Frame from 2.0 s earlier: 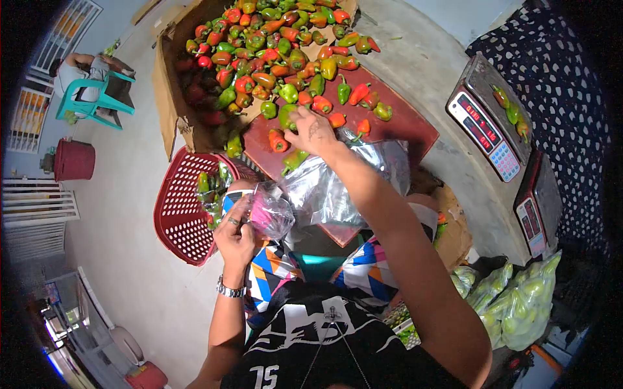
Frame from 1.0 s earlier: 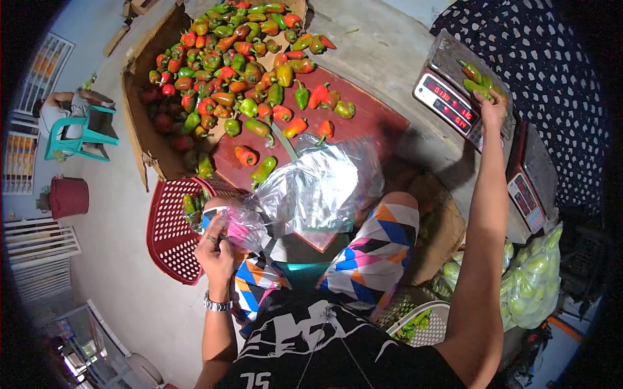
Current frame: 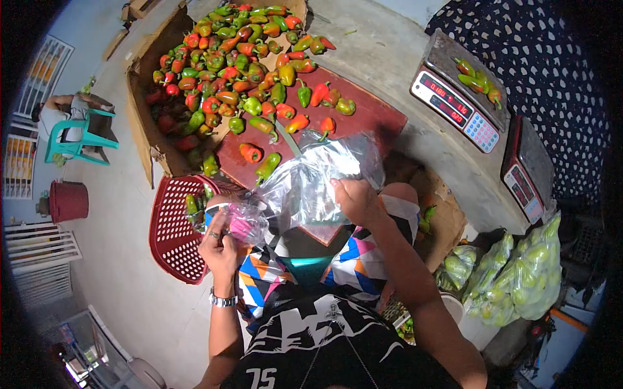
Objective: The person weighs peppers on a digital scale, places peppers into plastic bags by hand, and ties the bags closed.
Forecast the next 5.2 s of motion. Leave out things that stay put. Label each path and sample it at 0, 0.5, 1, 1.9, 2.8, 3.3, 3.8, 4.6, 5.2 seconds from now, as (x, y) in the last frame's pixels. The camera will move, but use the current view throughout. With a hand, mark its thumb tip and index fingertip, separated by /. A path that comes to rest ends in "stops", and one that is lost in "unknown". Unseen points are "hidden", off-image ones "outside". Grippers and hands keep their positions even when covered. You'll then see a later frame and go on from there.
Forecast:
clear plastic bag: (245, 222) (235, 224) (235, 212) (245, 206) (292, 205) (305, 201) (306, 203) (297, 214) (312, 206)
light green pepper: (471, 83) (471, 83) (471, 83) hidden (335, 235) (332, 237) (346, 243) (296, 207) (315, 192)
slender brownish-green pepper: (465, 67) (465, 67) (465, 67) (455, 72) (335, 213) (321, 217) (331, 228) hidden hidden
left hand: (224, 237)/(224, 213) (217, 236)/(217, 215) (207, 213)/(208, 193) (217, 208)/(219, 173) (300, 236)/(320, 190) (293, 203)/(290, 178) (300, 235)/(316, 191) (312, 254)/(323, 214) (309, 252)/(321, 244)
right hand: (333, 186)/(340, 196) (344, 182)/(349, 181) (473, 91)/(473, 73) (450, 60)/(459, 69) (318, 231)/(315, 212) (322, 213)/(320, 202) (329, 229)/(322, 216) (314, 201)/(296, 199) (303, 217)/(314, 185)

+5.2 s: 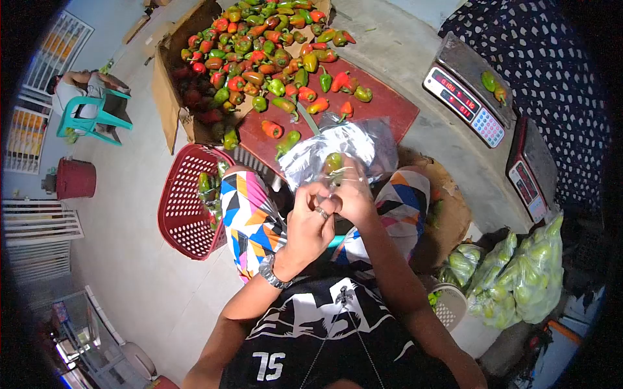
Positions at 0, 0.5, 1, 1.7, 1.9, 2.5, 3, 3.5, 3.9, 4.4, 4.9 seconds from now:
clear plastic bag: (333, 170) (328, 167) (315, 162) (328, 131) (330, 123) (330, 126) (344, 147) (341, 166) (341, 172) (326, 159) (326, 156)
light green pepper: (334, 162) (316, 155) (316, 147) (317, 125) (326, 118) (319, 122) hidden hidden hidden hidden hidden
slender brownish-green pepper: hidden (330, 158) (332, 149) (337, 128) (343, 125) (337, 126) hidden hidden hidden hidden hidden
pair of green and orange peppers: (494, 87) (494, 87) (494, 87) (494, 87) (493, 82) (467, 62) (356, 168) (345, 162) (334, 172) (322, 183) hidden
left hand: (327, 212)/(341, 202) (347, 223)/(350, 224) (314, 176)/(311, 162) (293, 132)/(321, 101) (290, 128)/(317, 96) (296, 134)/(319, 102) (333, 173)/(350, 131) (329, 185)/(337, 136) (322, 180)/(338, 138) (306, 140)/(294, 133) (302, 124)/(283, 132)
right hand: (322, 185)/(334, 154) (322, 167)/(336, 145) (324, 184)/(321, 174) (501, 91)/(503, 93) (496, 86)/(507, 88) (467, 57)/(465, 61) (360, 163)/(338, 160) (344, 170)/(346, 152) (351, 171)/(363, 146) (367, 146)/(371, 142) (381, 104)/(388, 104)

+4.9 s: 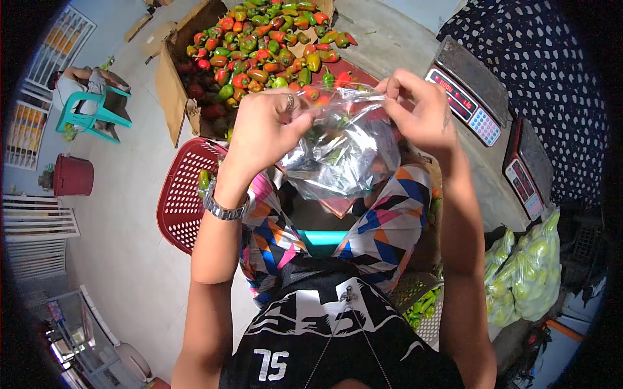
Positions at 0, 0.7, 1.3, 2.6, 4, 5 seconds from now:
clear plastic bag: (336, 144) (324, 145) (328, 172) (330, 163) (327, 170) (327, 167)
pair of green and orange peppers: hidden hidden (327, 186) (324, 165) hidden hidden
left hand: (314, 113)/(294, 120) (324, 124)/(314, 117) (330, 169)/(336, 158) (316, 155)/(313, 151) (339, 181)/(322, 189) (327, 165)/(316, 166)
right hand: (387, 97)/(394, 97) (320, 136)/(317, 123) (326, 98)/(326, 121) (341, 145)/(344, 141) (355, 147)/(355, 140) (326, 184)/(330, 180)

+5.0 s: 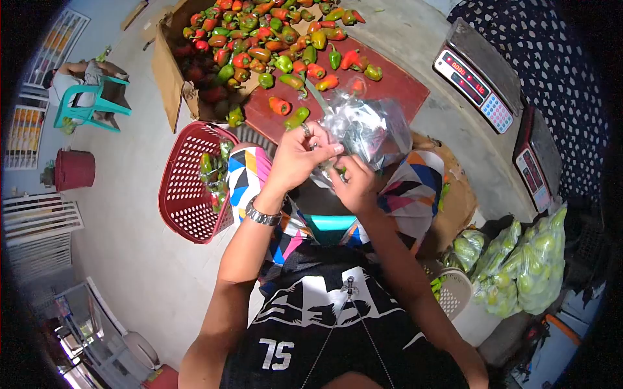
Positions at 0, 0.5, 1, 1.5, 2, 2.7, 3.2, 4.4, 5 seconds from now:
clear plastic bag: (336, 151) (336, 163) (338, 162) (338, 159) (337, 160) (346, 157) (345, 154) (347, 155) (350, 157)
left hand: (337, 149)/(324, 149) (332, 161)/(334, 153) (334, 162)/(330, 157) (333, 156)/(328, 153) (334, 164)/(329, 159) (347, 155)/(346, 137) (350, 153)/(348, 136) (351, 155)/(336, 148) (351, 155)/(343, 149)
right hand: (334, 168)/(339, 164) (343, 167)/(350, 166) (345, 151)/(342, 156) (351, 154)/(351, 152) (350, 139)/(354, 141) (351, 133)/(353, 127) (360, 151)/(365, 146) (363, 150)/(367, 148) (345, 129)/(349, 121)

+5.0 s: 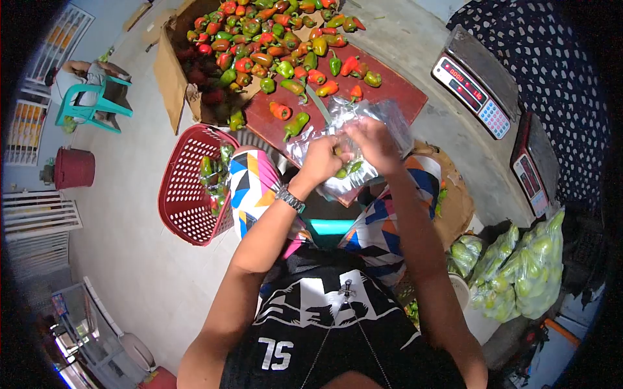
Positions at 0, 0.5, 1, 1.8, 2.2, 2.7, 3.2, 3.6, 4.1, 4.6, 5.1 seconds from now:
clear plastic bag: (349, 161) (344, 153) (348, 168) (321, 165) (303, 172) (446, 151) (330, 153) (325, 168) (389, 238) (434, 155) (340, 168)
pair of green and orange peppers: hidden (346, 155) (350, 167) (316, 171) (301, 173) (449, 136) (328, 147) (322, 164) (387, 240) (435, 153) (340, 166)
left hand: (350, 159)/(342, 154) (351, 138)/(356, 141) (348, 138)/(346, 157) (324, 151)/(325, 152) (305, 154)/(303, 149) (385, 130)/(394, 128) (335, 122)/(339, 123) (324, 145)/(326, 145) (378, 180)/(379, 181) (383, 149)/(383, 155) (349, 155)/(349, 150)
right hand: (344, 133)/(348, 127) (354, 77)/(340, 92) (437, 41)/(428, 67) (355, 127)/(371, 151) (365, 133)/(370, 162) (358, 162)/(351, 186) (365, 143)/(354, 159) (350, 145)/(342, 164) (352, 177)/(345, 189) (376, 162)/(360, 188) (360, 149)/(357, 149)

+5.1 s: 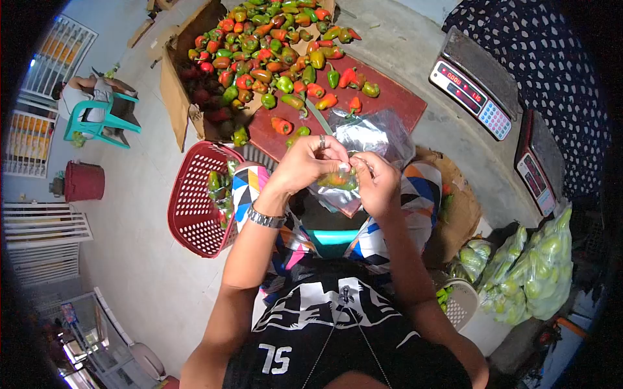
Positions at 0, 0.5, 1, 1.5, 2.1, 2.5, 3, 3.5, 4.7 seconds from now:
clear plastic bag: (337, 181) (332, 192) (326, 210) (330, 170) (341, 188) (331, 174) (337, 184) (342, 191) (347, 171)
pair of green and orange peppers: (337, 179) (333, 189) (326, 211) (334, 199) (343, 186) (342, 185) (340, 184) (342, 190) hidden
left hand: (345, 168)/(345, 162) (333, 173)/(335, 168) (327, 182)/(332, 176) (330, 164)/(332, 155) (330, 164)/(334, 159) (329, 173)/(336, 163) (334, 174)/(335, 167) (332, 185)/(337, 178) (326, 167)/(328, 165)
right hand: (355, 161)/(353, 161) (342, 170)/(342, 163) (347, 199)/(336, 171) (337, 158)/(339, 165) (351, 167)/(344, 156) (344, 164)/(343, 173) (355, 176)/(351, 157) (342, 179)/(345, 180) (335, 178)/(337, 166)

